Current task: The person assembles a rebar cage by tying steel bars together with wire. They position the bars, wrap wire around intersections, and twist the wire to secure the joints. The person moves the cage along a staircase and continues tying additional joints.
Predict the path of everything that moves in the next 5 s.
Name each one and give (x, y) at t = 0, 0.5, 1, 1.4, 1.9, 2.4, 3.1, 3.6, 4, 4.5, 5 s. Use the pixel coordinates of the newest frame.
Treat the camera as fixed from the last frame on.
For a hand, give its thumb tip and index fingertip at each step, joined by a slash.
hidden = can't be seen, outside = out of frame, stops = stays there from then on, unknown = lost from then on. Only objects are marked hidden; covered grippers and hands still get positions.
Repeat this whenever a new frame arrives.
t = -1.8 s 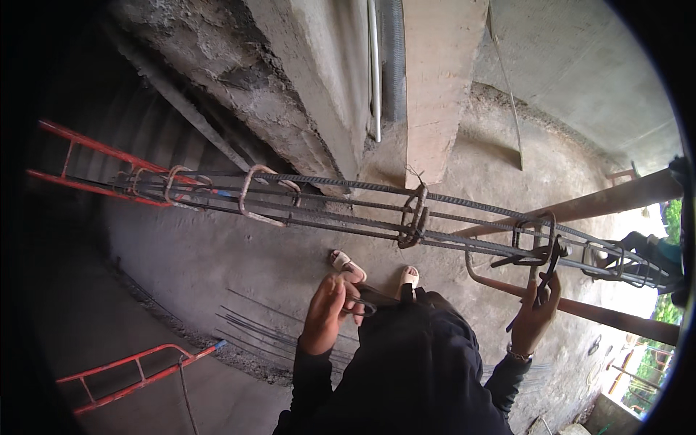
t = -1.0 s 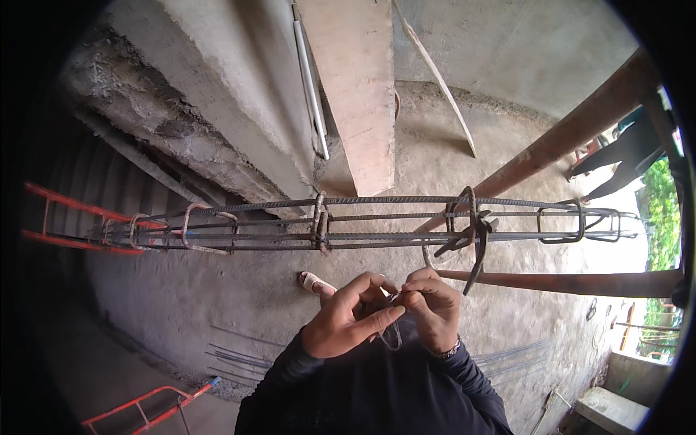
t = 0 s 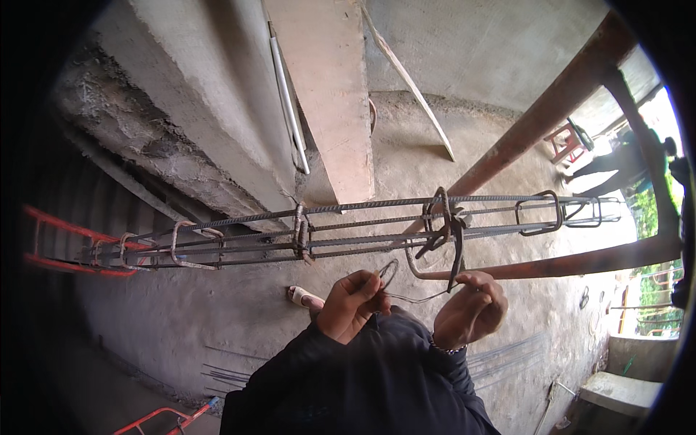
piece of thin tie wire: (407, 298) (418, 299) (438, 291) (429, 273) (398, 271) (391, 289) (381, 276) (423, 297) (463, 353) (467, 408) (536, 391)
left hand: (372, 277)/(379, 284) (381, 333)/(388, 308) (420, 323)/(395, 309) (384, 312)/(402, 273) (356, 298)/(346, 296) (359, 303)/(350, 307) (354, 301)/(352, 288) (397, 292)/(386, 314) (401, 340)/(402, 358) (423, 411)/(413, 418) (508, 386)/(505, 385)
right hand: (484, 299)/(488, 280) (451, 255)/(451, 246) (465, 262)/(464, 251) (447, 240)/(449, 230) (437, 254)/(444, 244) (443, 261)/(428, 255) (428, 271)/(433, 256) (474, 309)/(469, 296) (517, 368)/(514, 360) (506, 404)/(503, 398) (569, 395)/(570, 390)

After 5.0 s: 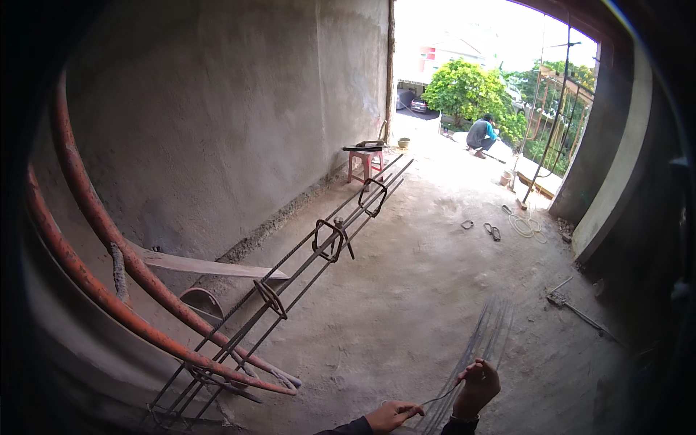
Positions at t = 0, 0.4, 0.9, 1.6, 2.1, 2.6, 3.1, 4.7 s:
long steel rebar cage: (266, 301) (266, 301) (266, 301) (266, 301) (266, 301) (266, 301) (266, 301) (307, 274)
piece of thin tie wire: (444, 395) (445, 323) (454, 270) (393, 235) (447, 220) (455, 231) (442, 217) (427, 210)
left hand: (416, 413)/(421, 411) (427, 339)/(430, 334) (437, 285)/(434, 290) (398, 262)/(400, 264) (441, 239)/(446, 251) (423, 258)/(430, 261) (430, 242)/(427, 255) (340, 241)/(326, 268)
right hand: (481, 365)/(479, 359) (478, 284)/(476, 280) (469, 242)/(486, 233) (389, 204)/(381, 205) (453, 195)/(447, 196) (476, 197)/(471, 193) (455, 187)/(449, 185) (431, 218)/(426, 224)

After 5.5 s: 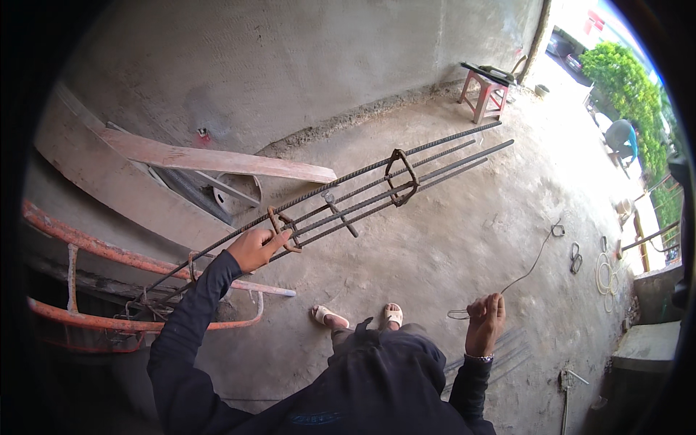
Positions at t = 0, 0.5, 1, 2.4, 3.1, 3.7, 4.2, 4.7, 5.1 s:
long steel rebar cage: (294, 226) (304, 222) (289, 229) (286, 231) stops
piece of thin tie wire: (509, 286) (459, 261) (428, 278) (364, 296) (377, 285) (369, 288) (373, 293) (401, 289) (387, 295)
left hand: (287, 235)/(271, 256) (283, 235)/(272, 247) (276, 232)/(276, 261) (282, 243)/(272, 256) (285, 241)/(281, 254) (286, 238)/(282, 256) (287, 233)/(281, 251) (305, 271)/(284, 264) (347, 351)/(335, 349)
right hand: (497, 293)/(487, 303) (436, 269)/(432, 276) (408, 292)/(411, 298) (376, 307)/(375, 307) (389, 301)/(391, 298) (381, 305)/(384, 303) (386, 311)/(390, 308) (408, 305)/(411, 303) (396, 306)/(399, 304)

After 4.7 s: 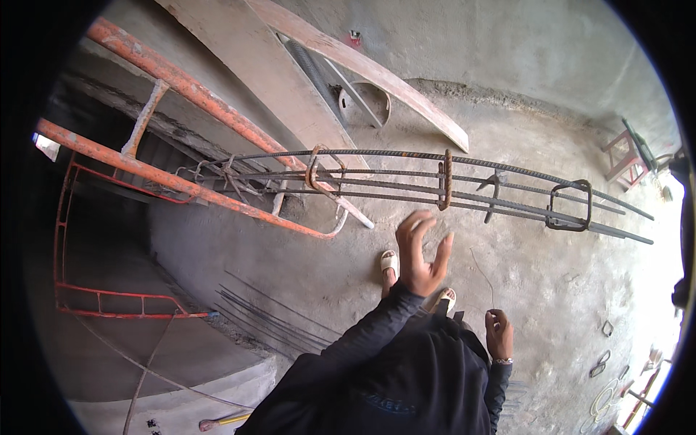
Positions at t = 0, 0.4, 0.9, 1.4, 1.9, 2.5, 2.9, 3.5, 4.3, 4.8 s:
long steel rebar cage: (440, 181) (440, 181) (440, 181) (440, 181) (440, 181) (444, 180) (445, 182) (461, 187) (475, 178) (551, 179)
piece of thin tie wire: (492, 296) (478, 294) (426, 311) (422, 293) (467, 260) (488, 281) (503, 311) (614, 266) (638, 230) (638, 217)
left hand: (444, 236)/(430, 217) (406, 320)/(394, 310) (412, 323)/(406, 304) (430, 290)/(430, 286) (450, 274)/(445, 261) (453, 184)/(413, 199) (437, 179)/(408, 197) (433, 197)/(401, 208) (439, 213)/(412, 216) (420, 202)/(405, 208)
right hand: (489, 315)/(490, 314) (480, 310)/(481, 309) (433, 319)/(432, 315) (439, 310)/(441, 302) (476, 286)/(471, 276) (488, 303)/(484, 297) (499, 329)/(497, 324) (622, 261)/(610, 252) (650, 257)/(642, 247) (647, 252)/(639, 230)

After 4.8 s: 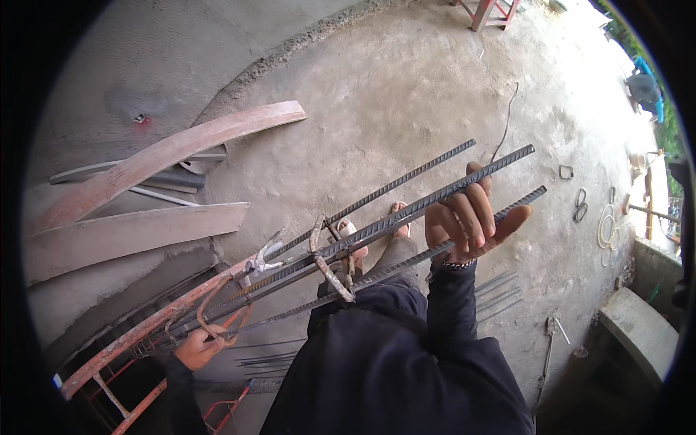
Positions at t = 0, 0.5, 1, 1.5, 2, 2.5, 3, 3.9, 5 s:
long steel rebar cage: (266, 285) (251, 305) (290, 284) (297, 286) (339, 256) (331, 273) (233, 312) (240, 286) (233, 285)
piece of thin tie wire: (492, 161) (529, 198) (521, 209) (525, 175) (514, 183) (518, 249) (406, 366) (297, 337) (296, 350)
left hand: (224, 341)/(229, 334) (220, 348)/(222, 337) (211, 341)/(212, 339) (324, 304)/(313, 315) (340, 287)/(320, 293) (282, 327)/(265, 308) (228, 345)/(213, 334) (221, 313)/(218, 325) (219, 324)/(224, 330)
right hand: (532, 213)/(497, 194) (558, 264)/(518, 245) (554, 255)/(510, 241) (526, 224)/(488, 236) (489, 210)/(462, 212) (508, 245)/(494, 243) (393, 370)/(377, 344) (307, 348)/(317, 343) (308, 360)/(317, 356)

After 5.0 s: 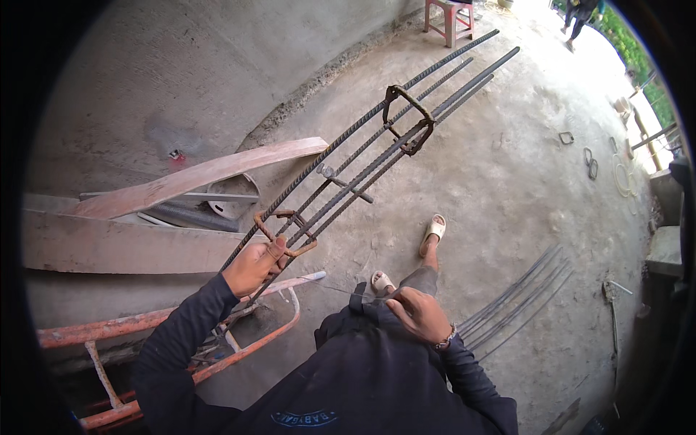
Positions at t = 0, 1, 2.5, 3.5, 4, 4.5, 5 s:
long steel rebar cage: (294, 228) (282, 237) (288, 229) stops
piece of thin tie wire: (372, 297) (382, 284) (455, 277) (354, 221) (364, 227) (346, 218) (424, 217)
left hand: (281, 237)/(282, 270) (299, 248)/(294, 260) (360, 319)/(348, 300) (337, 310)/(339, 317) (340, 316)/(337, 320) (346, 299)/(343, 302) (350, 294)/(347, 297)
right hand: (389, 305)/(398, 302) (391, 288)/(397, 286) (438, 281)/(443, 281) (321, 244)/(347, 240) (330, 239)/(352, 236) (306, 237)/(332, 235) (388, 237)/(408, 241)

